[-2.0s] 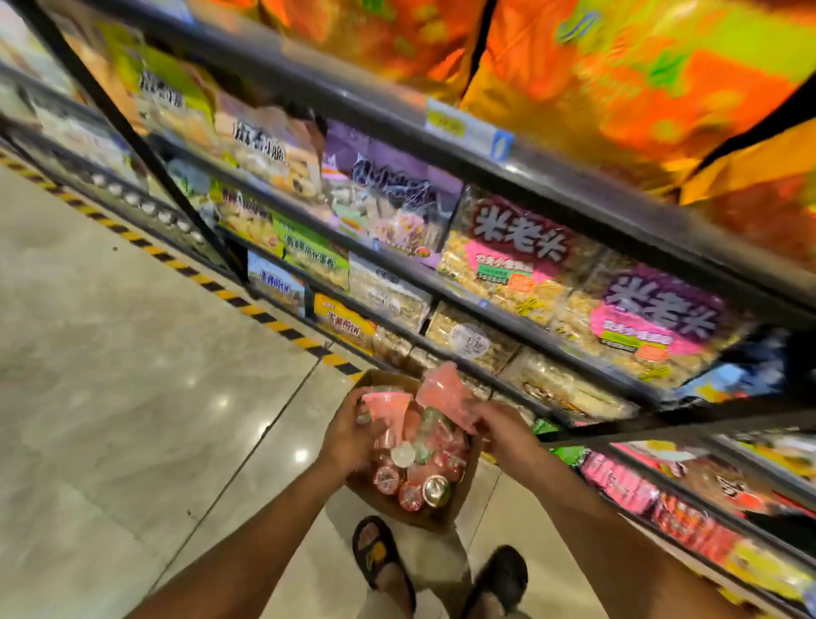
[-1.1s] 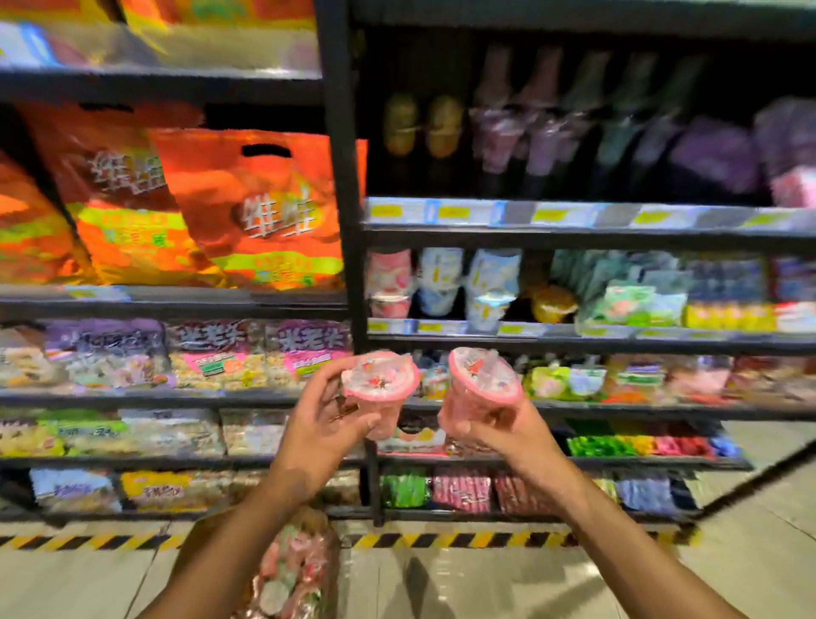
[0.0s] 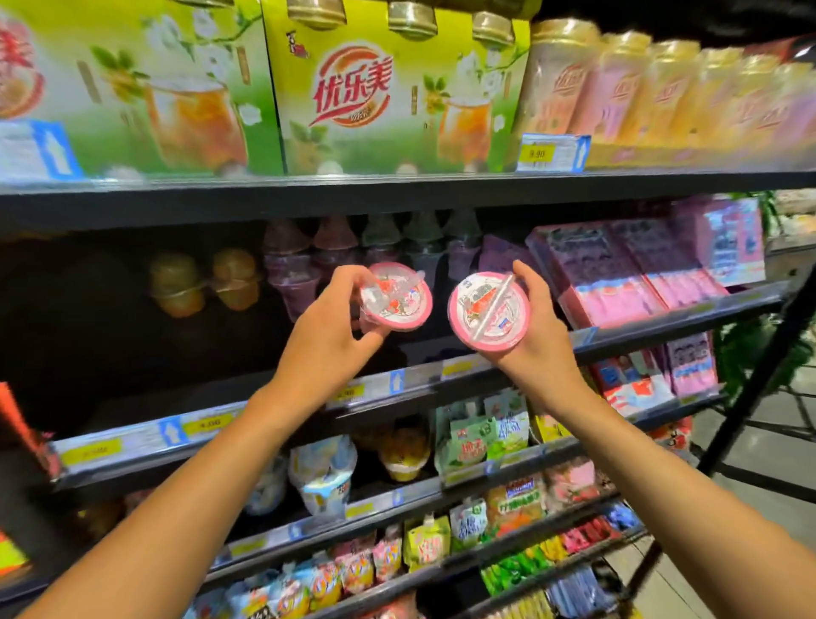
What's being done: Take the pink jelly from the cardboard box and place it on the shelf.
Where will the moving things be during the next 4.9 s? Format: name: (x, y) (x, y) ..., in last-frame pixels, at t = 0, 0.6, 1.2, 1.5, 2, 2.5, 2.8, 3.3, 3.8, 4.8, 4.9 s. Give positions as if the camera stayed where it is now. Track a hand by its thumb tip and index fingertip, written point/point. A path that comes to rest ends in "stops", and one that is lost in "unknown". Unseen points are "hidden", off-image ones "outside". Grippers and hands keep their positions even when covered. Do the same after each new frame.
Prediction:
pink jelly cup: (393, 301) (437, 311) (476, 296) (472, 293) (451, 282) (442, 274) (443, 270) (441, 270) (442, 272) (399, 310) (399, 310)
pink jelly cup: (488, 313) (489, 304) (520, 295) (508, 295) (479, 283) (465, 274) (460, 273) (459, 274) (459, 272) (463, 313) hidden
left hand: (391, 331)/(375, 285) (413, 333)/(392, 299) (456, 333)/(434, 289) (457, 329)/(431, 293) (428, 315)/(424, 265) (423, 309)/(415, 258) (445, 291)/(417, 257) (446, 293)/(415, 258) (439, 292)/(420, 254) (87, 586)/(39, 488) outside
right hand: (466, 341)/(511, 266) (480, 332)/(475, 274) (520, 327)/(487, 280) (508, 331)/(481, 281) (486, 304)/(454, 260) (468, 268)/(454, 256) (462, 268)/(446, 251) (454, 285)/(440, 251) (450, 284)/(439, 247) (125, 543)/(117, 480) outside

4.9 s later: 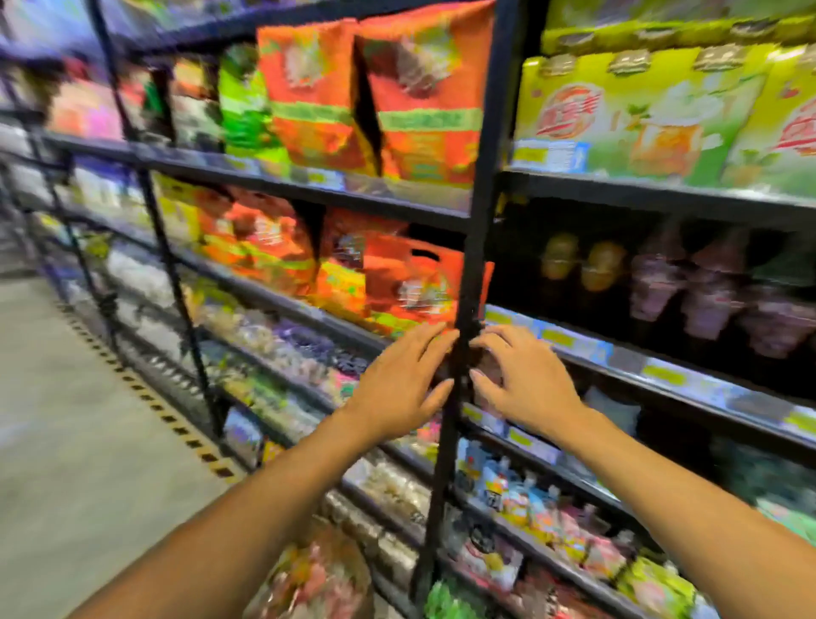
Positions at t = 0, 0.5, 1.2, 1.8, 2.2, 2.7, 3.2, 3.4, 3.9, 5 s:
pink jelly cup with red lid: hidden hidden hidden outside outside outside outside (275, 615) (253, 563) (345, 479)
pink jelly cup: hidden hidden hidden (343, 590) (343, 590) (343, 590) (333, 586) (329, 584) (316, 578) (413, 517)
left hand: (441, 386)/(439, 338) (261, 532)/(256, 498) (243, 486)/(240, 476) (267, 604)/(269, 590) outside outside outside/(282, 613) outside/(274, 605) (250, 580)/(253, 568) (339, 508)/(382, 464)
right hand: (466, 380)/(468, 354) (319, 487)/(323, 462) (292, 462)/(296, 456) (307, 590)/(315, 595) outside outside (337, 598)/(332, 578) (339, 597)/(334, 581) (304, 582)/(326, 578) (411, 529)/(444, 515)

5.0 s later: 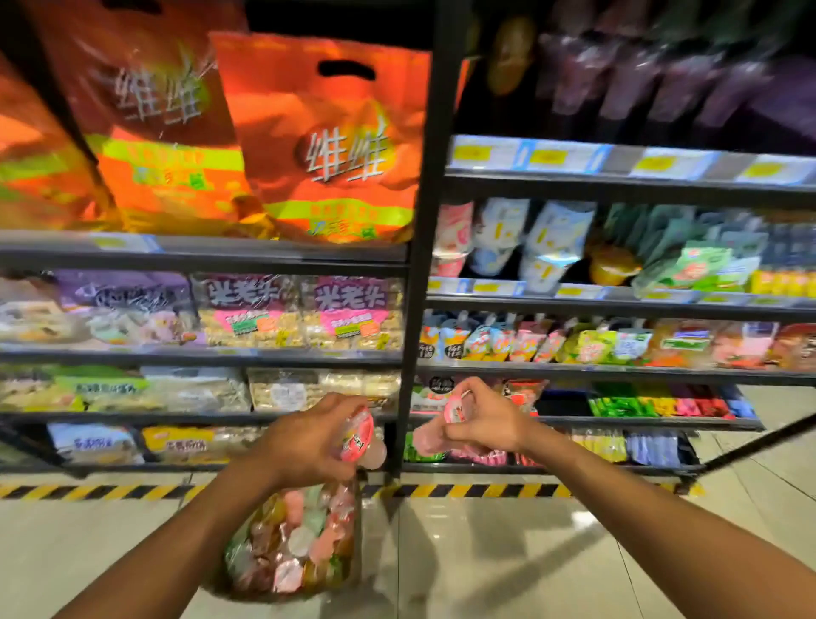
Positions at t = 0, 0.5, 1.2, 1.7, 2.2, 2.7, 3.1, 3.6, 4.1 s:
pink jelly cup with red lid: (362, 440) (636, 313) (795, 68) (720, 66) (695, 83) (695, 85) (700, 78) (690, 54) outside
pink jelly cup: (444, 422) (705, 308) outside (811, 112) (803, 116) (775, 102) (782, 80) (789, 84) (789, 84)
left hand: (364, 469)/(377, 394) (587, 340)/(611, 267) (756, 113)/(789, 32) (707, 110)/(699, 61) (668, 113)/(667, 68) (662, 114)/(670, 70) (668, 122)/(677, 49) (659, 111)/(659, 34) (607, 128)/(561, 160)
right hand: (449, 434)/(464, 400) (732, 313)/(710, 253) outside (810, 121)/outside outside (809, 88)/(811, 56) (783, 85)/(787, 49) (669, 44)/(631, 81) outside

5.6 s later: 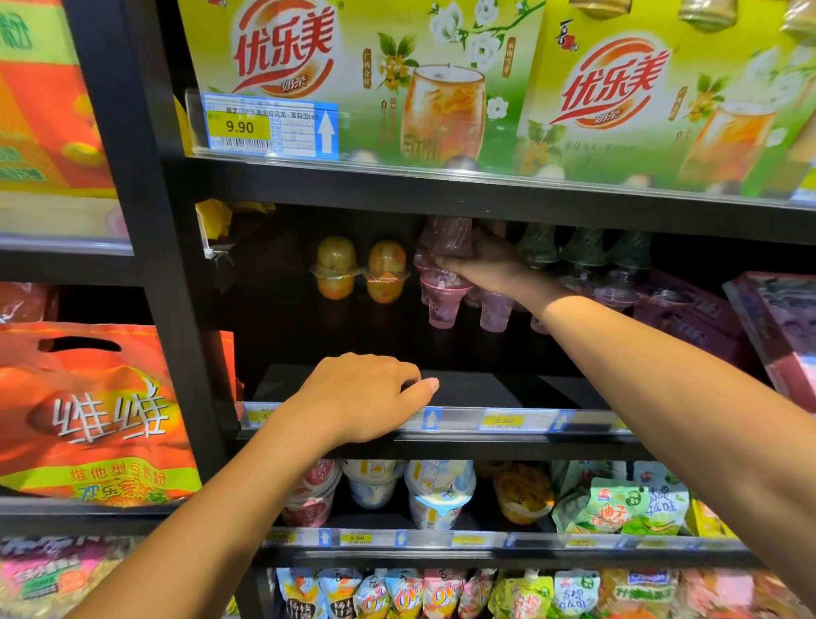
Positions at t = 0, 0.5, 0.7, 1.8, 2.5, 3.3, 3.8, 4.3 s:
left hand: (437, 378)/(413, 396) (436, 378)/(404, 401) (436, 378)/(404, 401) (452, 429)/(419, 387) outside outside outside outside
right hand: (432, 258)/(453, 241) (426, 251)/(453, 247) (428, 251)/(449, 241) (480, 339)/(509, 328) outside/(480, 580) outside outside outside

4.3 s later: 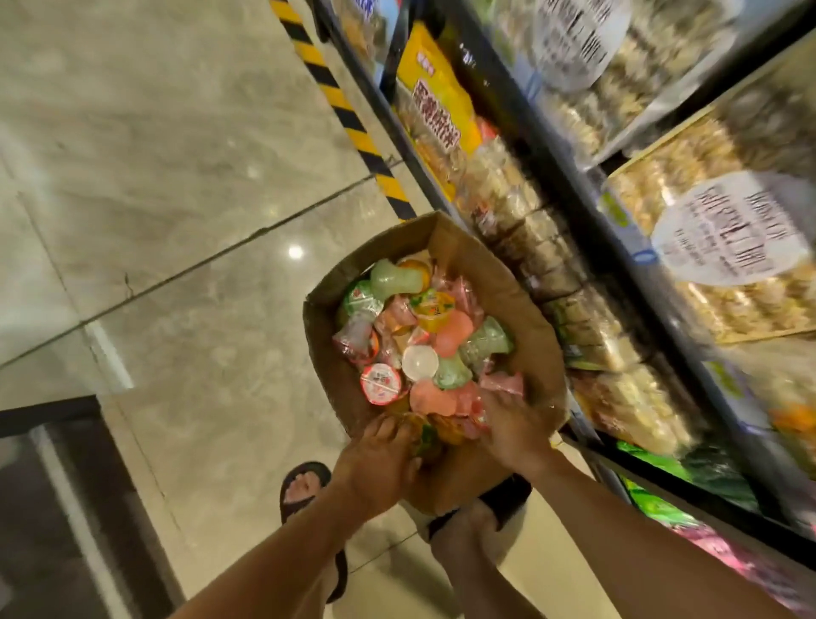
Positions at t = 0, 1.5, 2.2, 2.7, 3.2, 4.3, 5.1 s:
salmon-pink jelly cup: (453, 333) (453, 362) (225, 564) hidden hidden hidden hidden
pale pink jelly cup with red lid: (477, 413) (495, 418) outside hidden hidden hidden hidden
left hand: (419, 459)/(414, 420) (439, 376)/(437, 386) (205, 588)/outside unknown
right hand: (474, 430)/(477, 393) (485, 440)/(512, 386) outside unknown

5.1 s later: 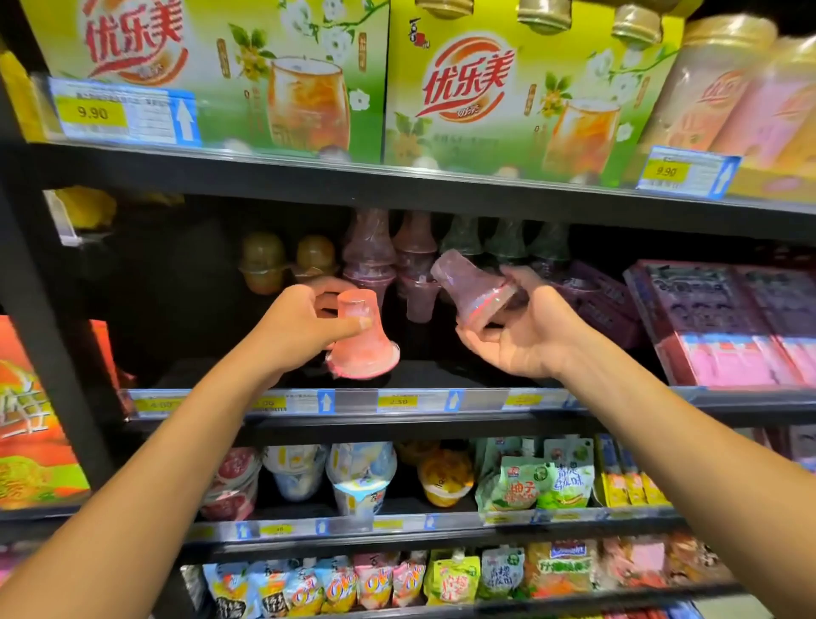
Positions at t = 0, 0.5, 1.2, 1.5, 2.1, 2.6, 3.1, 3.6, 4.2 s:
salmon-pink jelly cup: (361, 337) (361, 345) (363, 346) (364, 346) (364, 346) (410, 333) (510, 283) (485, 249) (482, 248)
pale pink jelly cup with red lid: (473, 290) (470, 265) (424, 244) stops
left hand: (364, 323)/(363, 297) (366, 334)/(365, 305) (369, 338)/(369, 306) (369, 337)/(369, 305) (371, 340)/(369, 307) (420, 327)/(414, 304) (462, 406)/(440, 354) (430, 434)/(436, 374) (431, 431)/(437, 369)
right hand: (491, 271)/(464, 300) (452, 276)/(458, 268) (420, 251)/(440, 231) (415, 249)/(439, 234) (417, 255)/(434, 240) (428, 349)/(427, 308) (495, 308)/(509, 287) (475, 257)/(493, 235) (459, 242)/(481, 234)

